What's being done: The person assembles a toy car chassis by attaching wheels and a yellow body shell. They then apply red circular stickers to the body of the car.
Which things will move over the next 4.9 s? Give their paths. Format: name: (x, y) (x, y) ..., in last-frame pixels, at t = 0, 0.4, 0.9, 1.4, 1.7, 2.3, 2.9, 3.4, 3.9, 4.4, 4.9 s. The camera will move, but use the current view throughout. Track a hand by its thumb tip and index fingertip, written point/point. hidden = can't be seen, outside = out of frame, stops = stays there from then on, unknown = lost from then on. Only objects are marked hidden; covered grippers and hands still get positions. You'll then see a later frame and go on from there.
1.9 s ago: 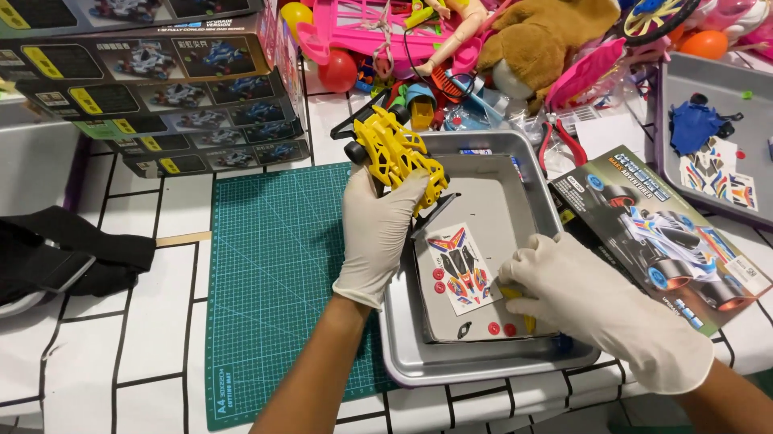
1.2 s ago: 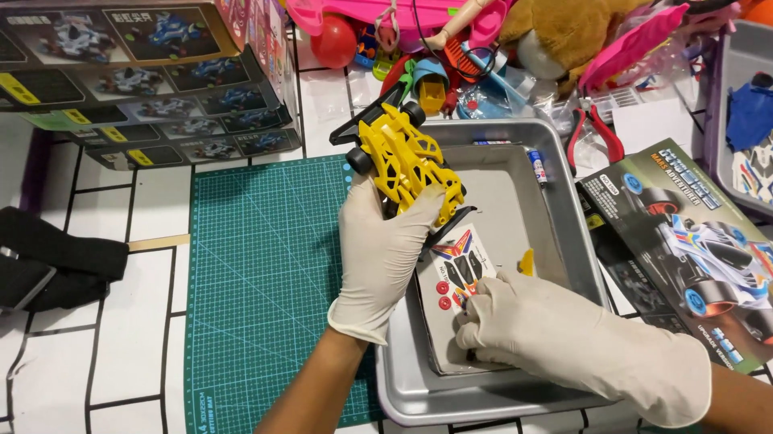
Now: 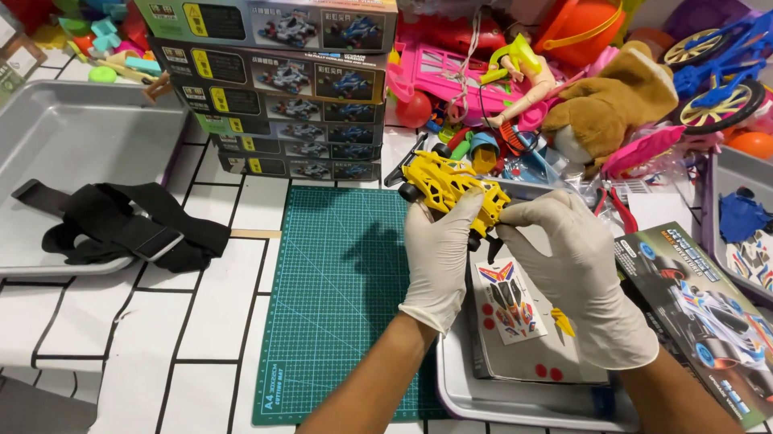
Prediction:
yellow toy car: (452, 190) (458, 186) (459, 188) (464, 187) (465, 188) (463, 188) (460, 189) (461, 187) (467, 194) (459, 191) (460, 191)
yellow spoiler piece: (563, 322) (563, 322) (563, 322) (563, 322) (563, 322) hidden hidden (556, 309) (540, 271) (519, 221) (515, 222)
left hand: (484, 190)/(450, 177) (485, 191)/(457, 184) (487, 194)/(460, 184) (493, 196)/(465, 187) (494, 197)/(464, 186) (489, 194)/(464, 189) (484, 196)/(458, 190) (491, 196)/(462, 181) (499, 204)/(470, 192) (495, 201)/(468, 183) (490, 201)/(470, 186)
right hand: (504, 222)/(504, 215) (509, 211)/(513, 214) (508, 217)/(515, 215) (510, 214)/(524, 208) (514, 216)/(524, 211) (522, 206)/(527, 212) (512, 218)/(523, 212) (556, 325)/(550, 295) (574, 286)/(564, 266) (508, 232)/(507, 205) (502, 257)/(520, 200)

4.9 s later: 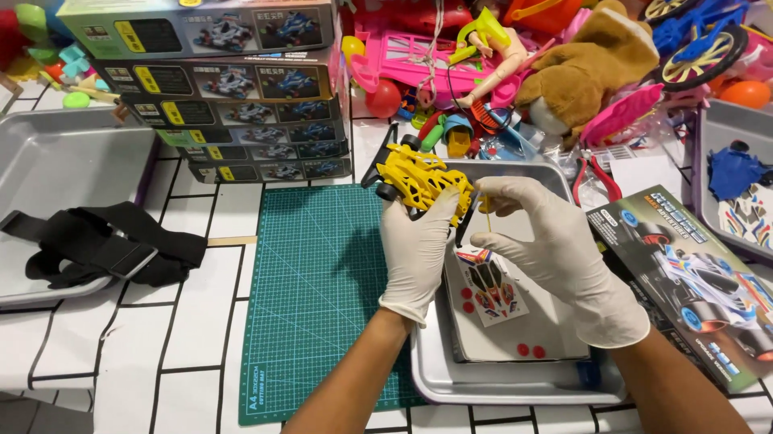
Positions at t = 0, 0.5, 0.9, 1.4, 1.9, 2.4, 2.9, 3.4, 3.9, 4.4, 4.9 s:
yellow toy car: (423, 181) (432, 183) (427, 184) (428, 186) (437, 189) (447, 190) (458, 196) (453, 191) (397, 167) (409, 171) (434, 186)
yellow spoiler piece: (483, 206) (483, 220) (478, 221) (473, 218) (466, 215) (480, 217) (492, 217) (485, 217) (446, 193) (454, 206) (475, 221)
small red disc: (466, 293) (466, 293) (466, 293) (466, 293) (466, 293) (466, 293) (466, 293) (466, 293) (466, 293) (480, 257) (497, 213)
left hand: (452, 188)/(434, 174) (463, 194)/(435, 174) (458, 194)/(429, 173) (456, 188)/(445, 178) (455, 187)/(449, 175) (452, 183)/(455, 180) (460, 184)/(466, 181) (454, 187)/(456, 177) (410, 170)/(395, 159) (430, 176)/(403, 156) (443, 190)/(437, 177)
right hand: (470, 243)/(481, 184) (468, 243)/(480, 204) (470, 247)/(478, 206) (477, 222)/(472, 198) (491, 235)/(470, 194) (529, 215)/(484, 201) (505, 214)/(499, 194) (482, 226)/(496, 192) (475, 287)/(476, 283) (475, 263)/(465, 267) (501, 217)/(498, 203)

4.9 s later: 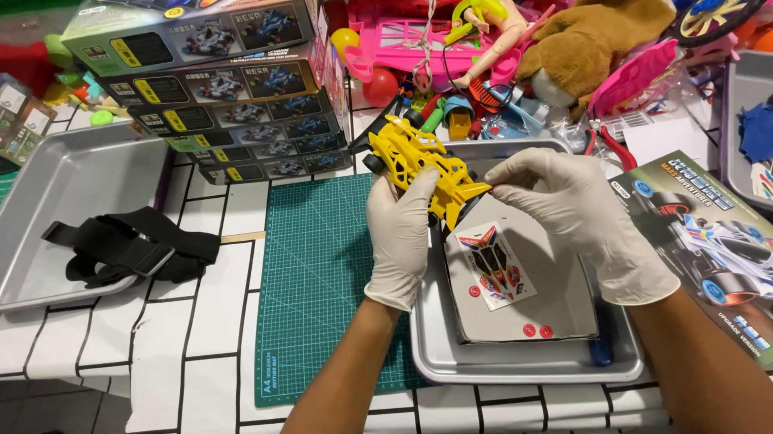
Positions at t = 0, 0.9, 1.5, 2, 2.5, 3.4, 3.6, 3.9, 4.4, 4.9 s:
yellow toy car: (423, 166) (386, 158) (390, 159) (407, 161) (416, 164) (408, 161) (409, 161) (411, 160) (408, 159) (428, 173)
yellow spoiler piece: (464, 198) (436, 168) (441, 163) (460, 168) (467, 171) (459, 164) (462, 165) (463, 165) (462, 169) (481, 193)
small red disc: (489, 189) (455, 152) hidden hidden hidden hidden hidden hidden (472, 151) (498, 166)
small red disc: (475, 291) (475, 291) (473, 248) (471, 206) (470, 209) (467, 213) (467, 215) (467, 215) (465, 216) (473, 235)
left hand: (431, 170)/(426, 158) (400, 157)/(374, 138) (414, 147)/(371, 136) (433, 156)/(392, 141) (441, 160)/(401, 146) (434, 155)/(394, 141) (436, 154)/(396, 141) (435, 154)/(399, 142) (419, 162)/(402, 147) (438, 177)/(417, 156)
right hand: (495, 193)/(491, 179) (485, 280)/(483, 280) (470, 265)/(460, 258) (476, 218)/(476, 202) (472, 222)/(473, 211) (470, 217)/(462, 207) (470, 223)/(467, 208) (468, 227)/(470, 210) (528, 283)/(523, 278) (542, 349)/(541, 338)

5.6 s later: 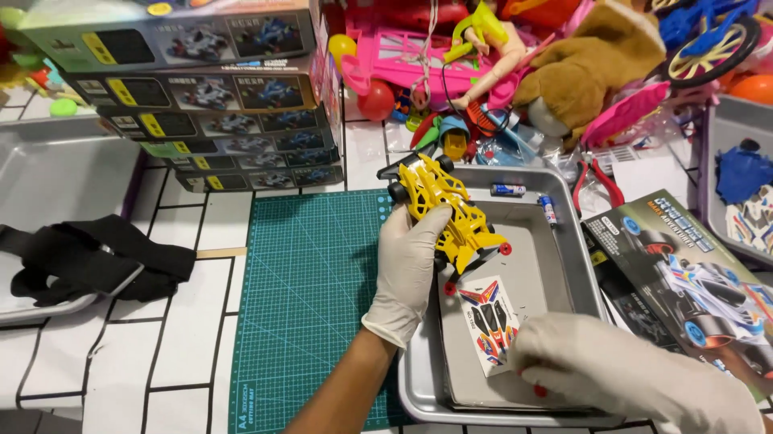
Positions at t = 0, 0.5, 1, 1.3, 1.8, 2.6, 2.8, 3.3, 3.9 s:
yellow toy car: (444, 211) (494, 248) (497, 256) (497, 258) (491, 250) (476, 239) (489, 247) (502, 267) (506, 280)
yellow spoiler piece: (476, 247) (504, 295) (500, 304) (498, 304) (497, 296) (491, 282) (504, 292) (511, 314) (510, 325)
small red disc: (505, 248) (531, 318) (521, 329) (523, 328) (524, 317) (516, 300) (528, 314) (534, 343) (524, 356)
small red disc: (449, 288) (456, 321) (449, 323) (447, 322) (450, 318) (447, 312) (458, 320) (460, 335) (456, 337)
small red disc: (520, 264) (520, 185) (527, 197) (530, 197) (523, 188) (482, 175) (502, 185) hidden hidden
small red disc: (540, 389) (540, 389) (540, 389) (540, 389) (540, 389) hidden hidden hidden (484, 212)
left hand: (446, 207)/(447, 198) (508, 246)/(500, 214) (512, 254)/(507, 226) (504, 250)/(503, 225) (498, 245)/(497, 218) (471, 224)/(477, 206) (490, 232)/(484, 210) (520, 260)/(492, 208) (526, 268)/(498, 207)
right hand: (525, 376)/(525, 376) (516, 183)/(518, 166) (527, 189)/(521, 175) (524, 191)/(519, 177) (549, 181)/(543, 161) (536, 378)/(555, 382) (584, 309)/(582, 301) (481, 203)/(479, 191) (488, 200)/(484, 191)

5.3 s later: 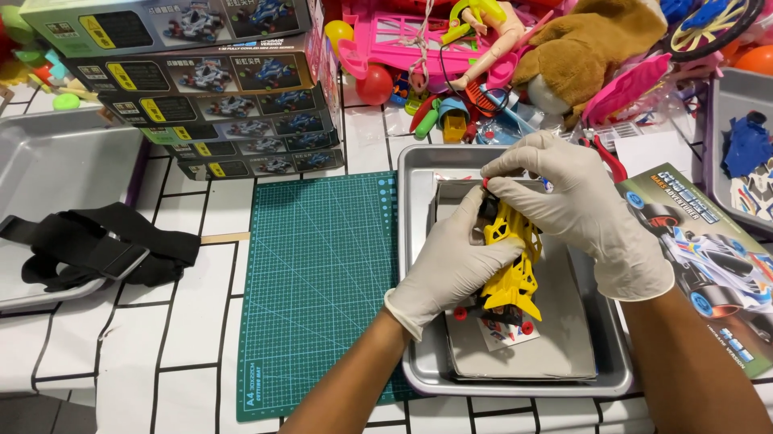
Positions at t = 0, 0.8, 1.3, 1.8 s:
yellow toy car: (510, 259) (510, 240) (514, 235) (495, 272)
yellow spoiler piece: (512, 301) (519, 284) (527, 280) (510, 308)
small red disc: (527, 327) (549, 303) (555, 303) (547, 332)
small red disc: (460, 313) (475, 307) (480, 304) (474, 334)
small red disc: hidden (533, 173) (544, 170) (519, 209)
small red disc: (486, 183) (467, 178) (473, 175) (452, 228)
left hand: (532, 242)/(496, 182) (516, 225)/(498, 202) (534, 229)/(497, 187) (443, 187)/(432, 184)
right hand: (489, 180)/(486, 171) (537, 178)/(531, 147) (523, 221)/(540, 169) (503, 263)/(543, 195)

